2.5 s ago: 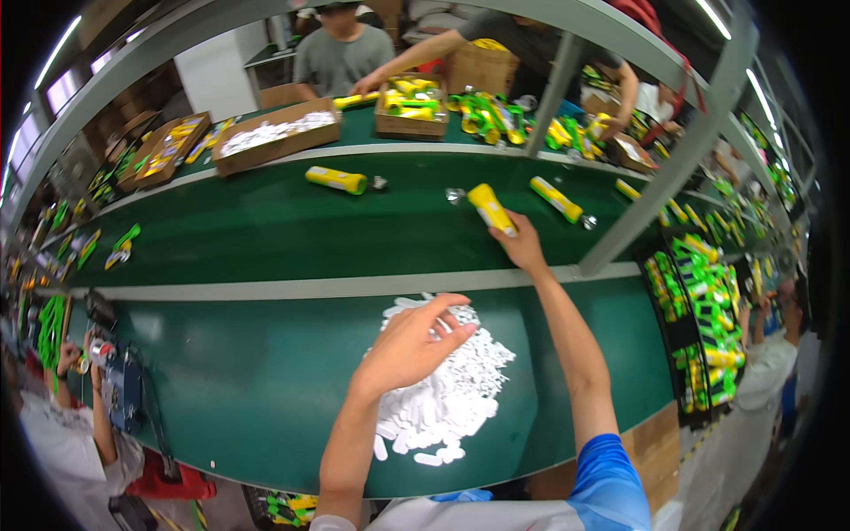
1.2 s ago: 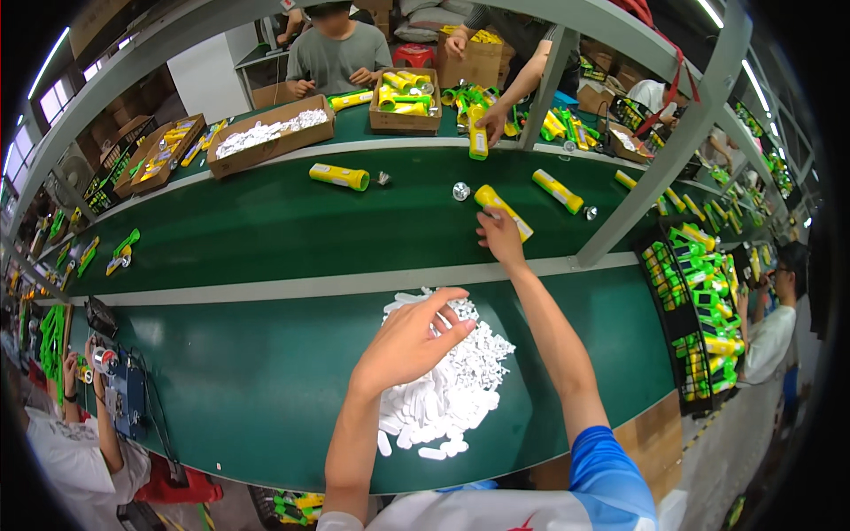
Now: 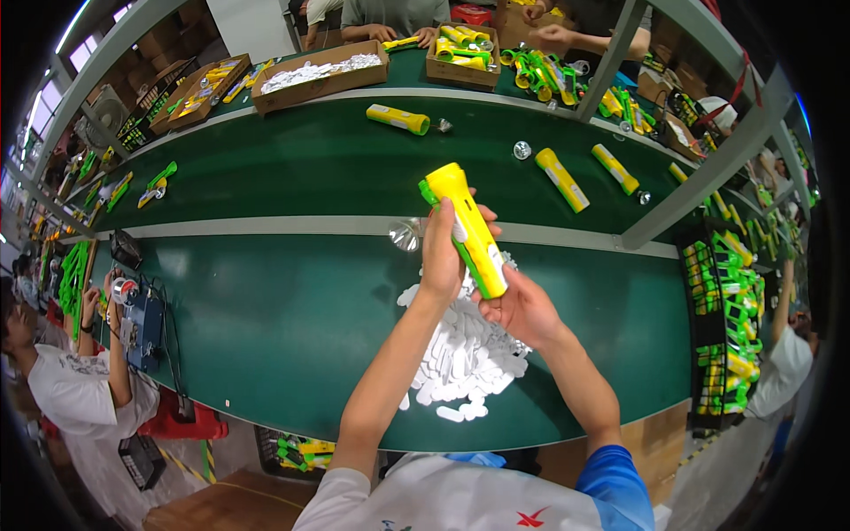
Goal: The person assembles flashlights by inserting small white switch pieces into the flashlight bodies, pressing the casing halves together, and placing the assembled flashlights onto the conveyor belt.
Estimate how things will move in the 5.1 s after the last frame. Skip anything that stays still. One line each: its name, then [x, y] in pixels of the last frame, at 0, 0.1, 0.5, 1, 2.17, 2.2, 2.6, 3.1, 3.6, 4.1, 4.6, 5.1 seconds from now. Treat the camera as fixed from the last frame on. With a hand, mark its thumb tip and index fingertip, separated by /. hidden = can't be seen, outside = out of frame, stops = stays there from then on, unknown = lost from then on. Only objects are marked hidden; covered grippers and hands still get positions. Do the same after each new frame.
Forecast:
yellow and green flashlight: [466, 228] [470, 233] [504, 248] [492, 254] [473, 249] [475, 251] [478, 256] [477, 263] [475, 268] [478, 265] [464, 264] [459, 265]
left hand: [440, 199]/[471, 191] [455, 205]/[479, 202] [519, 247]/[504, 223] [486, 221]/[514, 221] [466, 226]/[496, 217] [466, 224]/[495, 216] [469, 225]/[491, 221] [467, 232]/[505, 218] [460, 235]/[507, 222] [462, 236]/[482, 230] [447, 259]/[456, 223] [435, 244]/[463, 221]
right hand: [505, 266]/[478, 264] [499, 279]/[486, 261] [520, 280]/[492, 274] [522, 277]/[486, 305] [520, 281]/[511, 272] [521, 284]/[510, 277] [544, 370]/[548, 360] [548, 371]/[559, 367] [530, 355]/[543, 348] [542, 329]/[543, 327] [525, 328]/[535, 327] [536, 343]/[540, 326]

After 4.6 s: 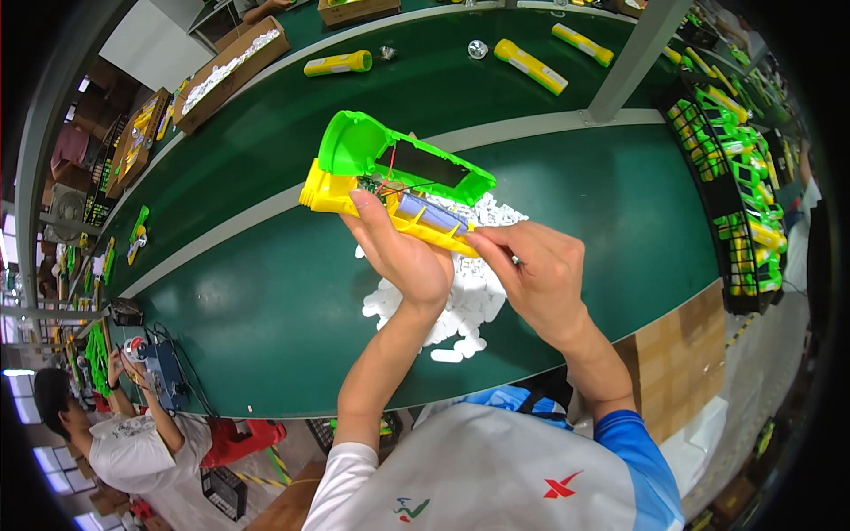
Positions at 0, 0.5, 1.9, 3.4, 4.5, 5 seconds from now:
yellow and green flashlight: [398, 192] [398, 195] [418, 187] [443, 186] [426, 186] [422, 183]
white oval plastic piece: hidden hidden [424, 187] [410, 192] [392, 180] [378, 187]
left hand: [343, 198]/[352, 155] [336, 186]/[369, 149] [368, 163]/[405, 136] [393, 164]/[427, 134] [368, 168]/[404, 134] [369, 165]/[405, 145]
right hand: [475, 243]/[488, 239] [498, 257]/[496, 236] [441, 186]/[436, 168] [439, 180]/[448, 168] [433, 180]/[432, 161] [433, 192]/[426, 169]

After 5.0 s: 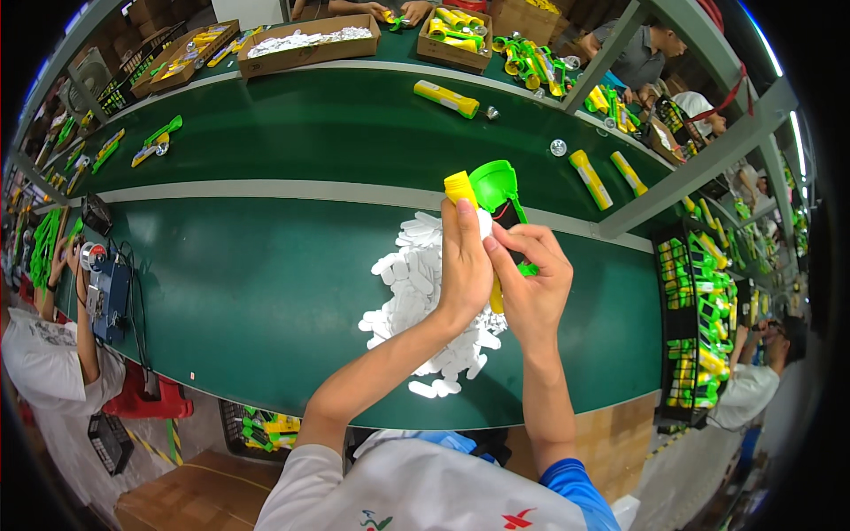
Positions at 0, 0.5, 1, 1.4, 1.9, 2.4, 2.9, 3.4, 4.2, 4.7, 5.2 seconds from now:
yellow and green flashlight: [487, 235] [497, 240] [494, 233] [480, 232] [473, 236] [476, 231] [477, 236] [464, 245] [475, 240] [446, 209] [446, 208]
white oval plastic piece: [483, 226] [479, 230] [481, 234] [458, 234] [462, 239] [473, 240] [478, 250] [462, 258] hidden hidden hidden
left hand: [457, 202]/[483, 199] [449, 197]/[491, 191] [436, 200]/[463, 177] [413, 199]/[457, 178] [419, 209]/[461, 175] [441, 185]/[439, 149] [438, 192]/[448, 161] [407, 196]/[432, 170] [456, 172]/[459, 167] [428, 168]/[448, 164] [441, 166]/[449, 163]
right hand: [495, 246]/[498, 226] [524, 250]/[526, 228] [522, 255]/[529, 237] [512, 257]/[521, 230] [494, 271]/[500, 232] [498, 266]/[504, 227] [502, 271]/[495, 232] [480, 284]/[482, 239] [484, 276]/[476, 258] [537, 271]/[536, 267] [526, 294]/[524, 282]

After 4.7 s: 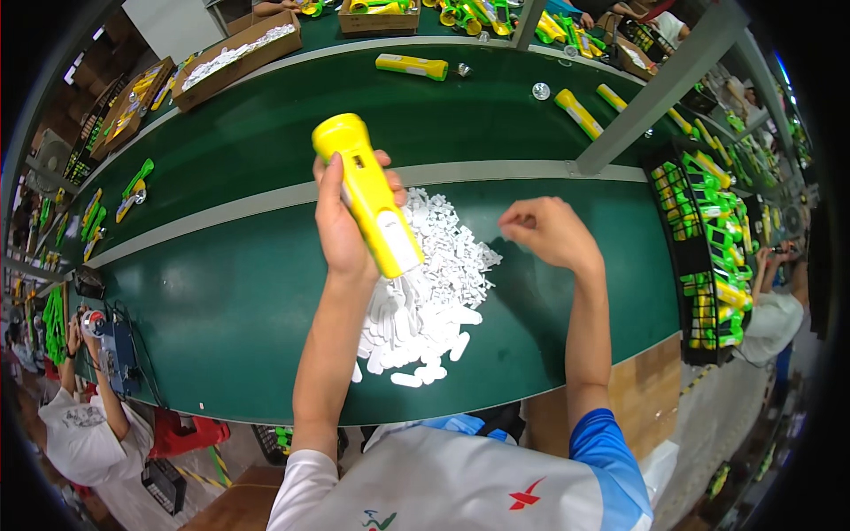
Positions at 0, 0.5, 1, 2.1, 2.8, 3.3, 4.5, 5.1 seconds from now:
yellow and green flashlight: [368, 194] [368, 194] [404, 221] [371, 194] [375, 180] [365, 187] [438, 236] [437, 245]
small white switch piece: hidden [488, 250] [427, 210] hidden hidden [446, 348] [465, 231] [476, 235]
left hand: [333, 157]/[360, 144] [344, 151]/[360, 143] [367, 188]/[376, 143] [331, 157]/[344, 133] [315, 146]/[341, 129] [308, 153]/[336, 136] [448, 197]/[446, 146] [473, 214]/[461, 169]
right hand: [506, 231]/[506, 226] [502, 258]/[497, 245] [442, 225]/[441, 206] [430, 416]/[425, 405] [419, 405]/[415, 399] [426, 340]/[430, 338] [477, 235]/[483, 220] [482, 233]/[500, 174]

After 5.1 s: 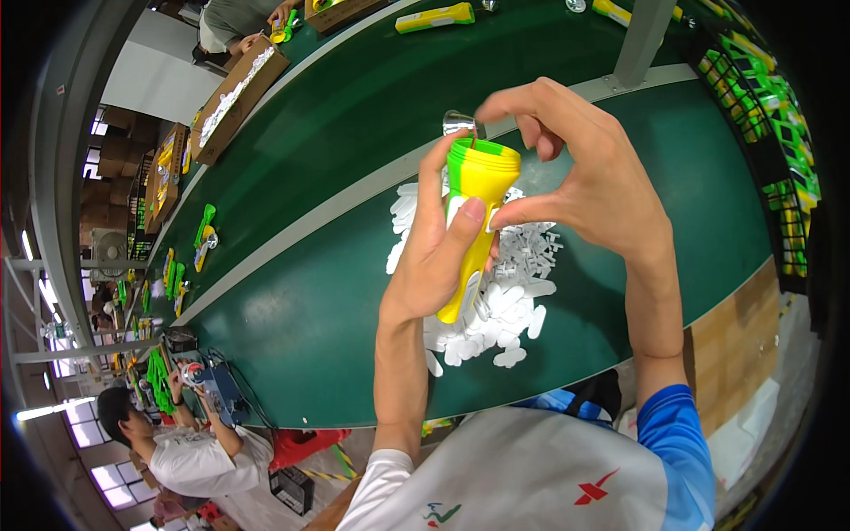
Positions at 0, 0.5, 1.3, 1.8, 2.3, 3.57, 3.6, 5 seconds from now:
yellow and green flashlight: [470, 228] [453, 213] [481, 218] [475, 201] [479, 170] [527, 63] [527, 63] [513, 53]
yellow and green flashlight: [436, 17] [436, 17] [436, 17] [436, 17] [436, 17] [453, 18] [454, 17] outside
white oval plastic piece: [458, 212] [463, 220] [469, 230] [449, 205] [455, 173] hidden hidden hidden
small white switch piece: [491, 219] [463, 204] hidden hidden hidden hidden hidden hidden
left hand: [478, 196]/[461, 138] [412, 195]/[387, 129] [324, 174]/[349, 134] [351, 169]/[356, 152] [365, 160]/[363, 139] [326, 179]/[339, 166] [326, 178]/[339, 166] [305, 181]/[322, 162]
right hand: [501, 212]/[494, 135] [464, 213]/[457, 115] [468, 166]/[429, 222] [459, 157]/[430, 203] [457, 131]/[444, 154] [476, 29]/[471, 11] [476, 29]/[471, 10] [535, 73]/[533, 44]

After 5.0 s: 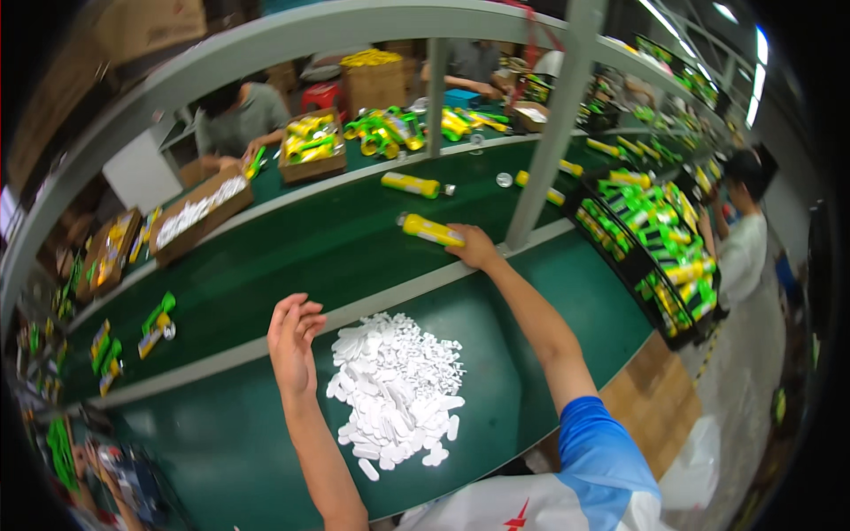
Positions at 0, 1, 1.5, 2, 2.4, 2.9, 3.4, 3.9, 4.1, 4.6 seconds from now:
open yellow and green flashlight casing: [157, 325] [157, 325] [157, 325] [166, 323] [179, 312] [356, 348] [427, 403] [419, 417] [430, 417] [390, 443]
left hand: [292, 307]/[303, 297] [321, 301]/[331, 295] [232, 308]/[223, 297] [165, 348]/[154, 328] [189, 330]/[176, 328] [390, 356]/[368, 350] [395, 391]/[403, 386] [392, 409]/[373, 391] [440, 426]/[422, 401] [377, 443]/[388, 423]
right hand: [448, 248]/[449, 224] [492, 278]/[490, 258] [484, 279]/[481, 263] [474, 284]/[476, 254] [476, 285]/[476, 266] [398, 388]/[395, 349] [437, 405]/[416, 397] [425, 421]/[409, 410] [422, 420]/[405, 405] [402, 447]/[397, 449]

